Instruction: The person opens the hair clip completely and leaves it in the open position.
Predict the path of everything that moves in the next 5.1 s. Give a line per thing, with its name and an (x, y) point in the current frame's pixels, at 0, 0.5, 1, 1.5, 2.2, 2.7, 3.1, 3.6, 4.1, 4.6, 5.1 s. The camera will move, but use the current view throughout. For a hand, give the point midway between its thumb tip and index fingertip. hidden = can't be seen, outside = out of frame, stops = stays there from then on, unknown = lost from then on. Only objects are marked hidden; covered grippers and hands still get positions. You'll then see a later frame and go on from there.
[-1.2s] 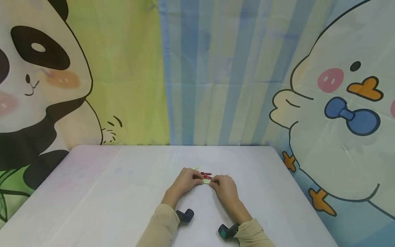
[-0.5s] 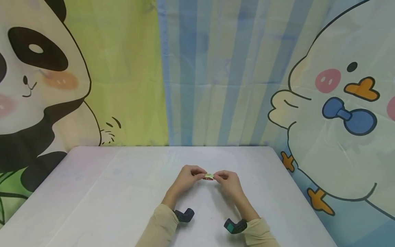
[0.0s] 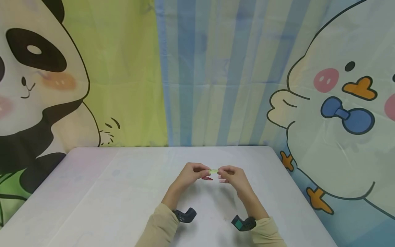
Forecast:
lime green hair clip: (214, 172) (215, 170) (219, 173) (219, 174) (219, 174) (219, 171) (219, 171) (219, 169) (220, 170) (221, 172) (222, 175)
left hand: (209, 172) (210, 171) (214, 173) (213, 175) (214, 175) (217, 172) (216, 173) (214, 171) (216, 172) (216, 173) (217, 177)
right hand: (217, 171) (218, 171) (222, 173) (222, 174) (222, 174) (224, 174) (223, 173) (222, 172) (224, 172) (225, 174) (226, 177)

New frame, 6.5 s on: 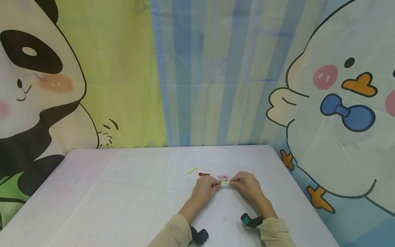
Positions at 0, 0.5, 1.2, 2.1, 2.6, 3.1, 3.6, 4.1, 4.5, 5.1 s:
left hand: (220, 184) (220, 185) (219, 185) (216, 180) (200, 175) (202, 178) (203, 179) (201, 177) (205, 178) (209, 179)
right hand: (229, 184) (229, 186) (229, 186) (230, 183) (231, 180) (224, 180) (217, 182) (216, 183) (216, 180) (216, 180)

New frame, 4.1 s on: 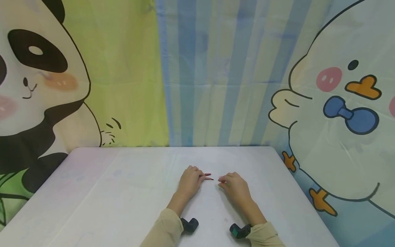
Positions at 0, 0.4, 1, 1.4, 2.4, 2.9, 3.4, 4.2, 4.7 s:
dark red hair clip: (209, 178) (212, 178) (214, 180) (220, 180) (221, 184) (223, 180) stops
left hand: (203, 177) (207, 178) (211, 179) (216, 182) (217, 185) (219, 181) (219, 184) (218, 179) (220, 182)
right hand: (218, 184) (218, 180) (217, 180) (222, 179) (224, 185) (227, 182) (227, 182) (227, 179) (229, 184)

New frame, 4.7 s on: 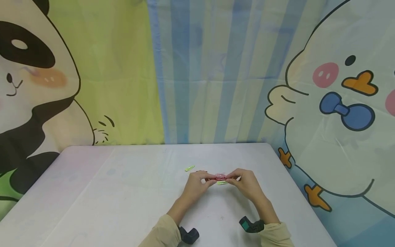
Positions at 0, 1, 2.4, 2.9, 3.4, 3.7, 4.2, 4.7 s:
dark red hair clip: (220, 178) (223, 185) (223, 186) stops
left hand: (215, 180) (219, 187) (219, 188) (204, 174) (197, 173) (198, 175) (199, 174) (206, 174)
right hand: (225, 182) (228, 187) (228, 188) (230, 184) (230, 182) (226, 181) (218, 177) (215, 174)

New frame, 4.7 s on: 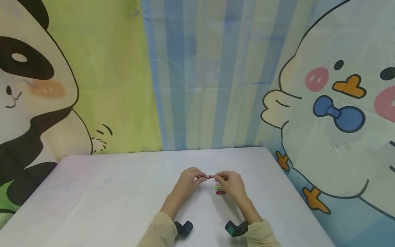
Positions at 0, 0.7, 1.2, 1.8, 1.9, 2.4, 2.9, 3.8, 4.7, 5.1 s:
dark red hair clip: (208, 177) (212, 178) (213, 182) (212, 186) (212, 186) (215, 183) (214, 182) (218, 184) (222, 194) (222, 196)
left hand: (205, 179) (207, 177) (208, 182) (207, 186) (207, 186) (212, 184) (211, 184) (214, 185) (217, 195) (218, 197)
right hand: (213, 178) (215, 179) (216, 183) (215, 187) (215, 187) (219, 184) (217, 183) (222, 186) (226, 195) (226, 197)

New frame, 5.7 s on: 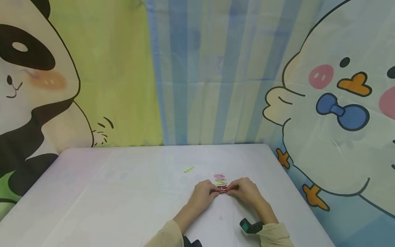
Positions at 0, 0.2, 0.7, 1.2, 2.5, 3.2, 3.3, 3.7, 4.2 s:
left hand: (218, 193) (218, 193) (218, 193) (218, 193) (200, 177) (185, 171) stops
right hand: (226, 193) (226, 193) (226, 193) (227, 193) (229, 190) (227, 189) (227, 189) (227, 188) (210, 180)

